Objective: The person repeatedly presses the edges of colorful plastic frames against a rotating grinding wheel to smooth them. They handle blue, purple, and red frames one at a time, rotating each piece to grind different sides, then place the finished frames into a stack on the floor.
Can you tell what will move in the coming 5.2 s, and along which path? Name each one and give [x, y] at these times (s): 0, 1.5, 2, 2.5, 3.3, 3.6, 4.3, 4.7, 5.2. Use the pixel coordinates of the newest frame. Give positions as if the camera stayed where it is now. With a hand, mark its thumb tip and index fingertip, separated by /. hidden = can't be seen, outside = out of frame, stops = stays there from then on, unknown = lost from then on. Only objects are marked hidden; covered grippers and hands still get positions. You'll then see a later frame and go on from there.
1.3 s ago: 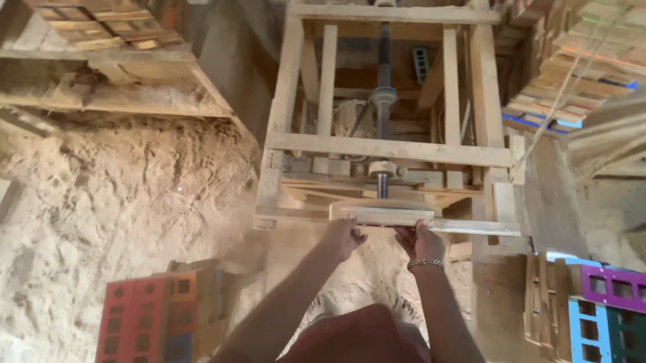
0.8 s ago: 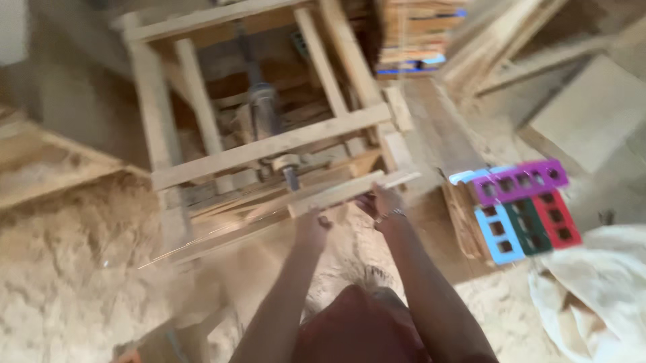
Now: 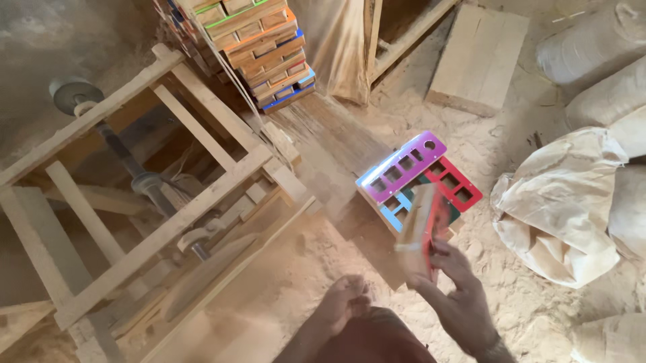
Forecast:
red frame with wooden sides: [422, 230] hidden hidden [417, 194] stops
red frame with wooden sides: hidden outside outside outside [203, 315] [180, 326] [231, 277] [260, 248] [273, 305]
left hand: [357, 283]/[360, 279] outside outside outside [209, 315]/[210, 315] [186, 322]/[192, 323] [238, 287]/[241, 284] [261, 257]/[263, 255] [294, 307]/[269, 293]

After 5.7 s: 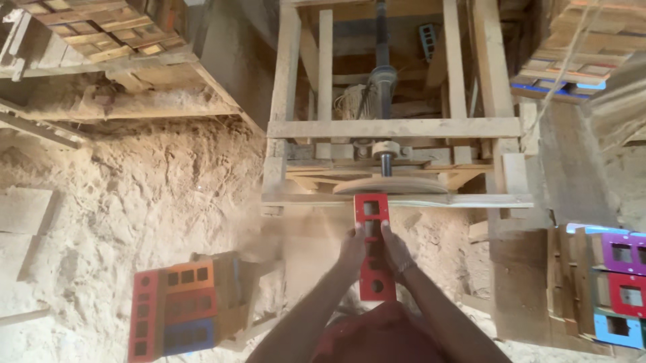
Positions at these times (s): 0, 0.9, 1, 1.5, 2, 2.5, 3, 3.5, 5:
red frame with wooden sides: [374, 246] [423, 248] [428, 247] [414, 272] [364, 211] [348, 209] [397, 210] [437, 207] [394, 247]
left hand: [359, 224]/[371, 228] [412, 222]/[415, 232] [416, 222]/[420, 232] [387, 255]/[389, 241] [336, 214]/[334, 208] [325, 209]/[331, 205] [374, 215]/[370, 210] [409, 213]/[412, 212] [382, 222]/[389, 230]
right hand: [386, 222]/[370, 237] [437, 220]/[422, 240] [441, 219]/[427, 240] [413, 251]/[423, 247] [410, 208]/[400, 218] [398, 202]/[384, 214] [454, 203]/[434, 222] [496, 204]/[479, 214] [390, 243]/[402, 221]

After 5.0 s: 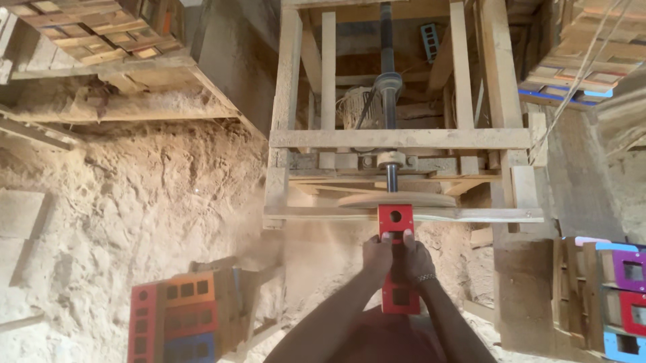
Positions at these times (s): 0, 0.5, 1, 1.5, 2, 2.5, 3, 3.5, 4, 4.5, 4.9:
red frame with wooden sides: [399, 258] [444, 257] [442, 281] [413, 224] [391, 252] [407, 241] [393, 268] [382, 272] [372, 251] [349, 238] [364, 271]
left hand: [387, 233]/[394, 241] [433, 232]/[435, 241] [408, 259]/[413, 249] [377, 215]/[386, 212] [373, 217]/[382, 222] [377, 215]/[386, 215] [376, 253]/[362, 230] [359, 282]/[345, 261] [349, 277]/[355, 276] [314, 243]/[322, 247] [325, 292]/[323, 276]
right hand: [394, 253]/[406, 231] [440, 246]/[449, 237] [448, 258]/[452, 250] [460, 230]/[443, 247] [431, 278]/[403, 286] [452, 256]/[429, 262] [426, 284]/[431, 272] [406, 243]/[399, 238] [392, 210]/[400, 223] [385, 214]/[380, 222] [411, 268]/[406, 245]

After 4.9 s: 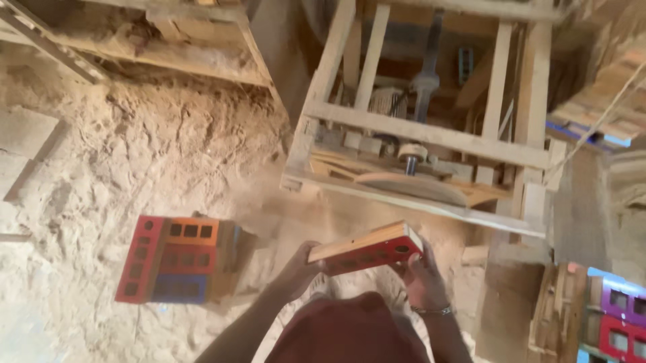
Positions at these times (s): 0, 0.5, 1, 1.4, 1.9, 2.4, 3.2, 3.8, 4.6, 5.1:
red frame with wooden sides: [365, 250] [408, 281] [428, 277] [415, 251] [401, 230] [407, 235] [388, 260] [369, 241] [360, 224] [478, 307]
left hand: [323, 261]/[323, 247] [366, 272]/[366, 252] [377, 266]/[378, 235] [384, 230]/[391, 228] [386, 208]/[391, 208] [391, 209]/[397, 209] [384, 259]/[380, 231] [335, 258]/[345, 262] [327, 225]/[327, 224] [421, 312]/[427, 282]
right hand: [412, 255]/[411, 234] [441, 293]/[446, 280] [455, 308]/[469, 288] [452, 261]/[444, 262] [442, 242]/[427, 246] [442, 247]/[429, 250] [409, 267]/[419, 247] [401, 214]/[390, 219] [403, 220]/[390, 221] [525, 327]/[524, 301]

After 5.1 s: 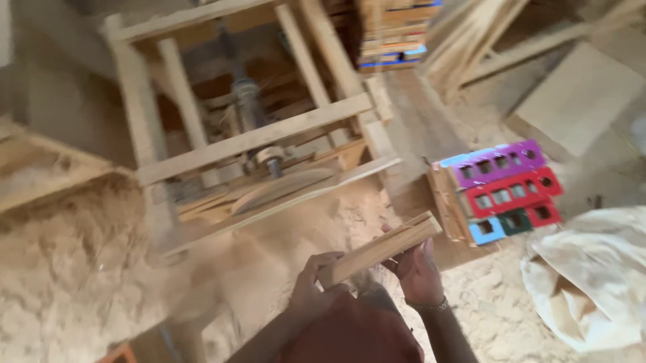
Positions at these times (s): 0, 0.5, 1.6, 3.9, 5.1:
red frame with wooden sides: [381, 251] [448, 251] [505, 251] hidden hidden
red frame with wooden sides: hidden hidden hidden outside [271, 221]
left hand: [345, 287]/[334, 260] [397, 281]/[394, 241] [338, 268]/[332, 260] outside [249, 234]/[251, 234]
right hand: [416, 243]/[409, 221] [431, 264]/[463, 236] [499, 236]/[519, 255] [346, 289]/[349, 266] [320, 197]/[309, 210]

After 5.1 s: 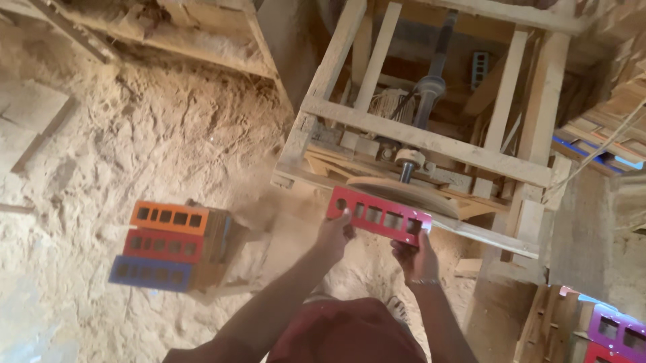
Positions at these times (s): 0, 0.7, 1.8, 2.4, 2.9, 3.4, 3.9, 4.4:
red frame with wooden sides: [378, 216] [375, 211] [457, 265] [411, 275] [367, 259] [364, 246] [414, 265] [438, 287]
left hand: [347, 208]/[348, 209] [351, 205]/[353, 202] [420, 255]/[420, 241] [361, 288]/[354, 240] [360, 234]/[367, 239] [363, 218]/[367, 230] [413, 236]/[413, 249] [426, 253]/[423, 245]
right hand: [426, 228]/[406, 230] [429, 220]/[409, 237] [512, 279]/[504, 268] [434, 295]/[452, 273] [384, 243]/[373, 248] [383, 223]/[367, 236] [439, 241]/[418, 250] [447, 260]/[444, 268]

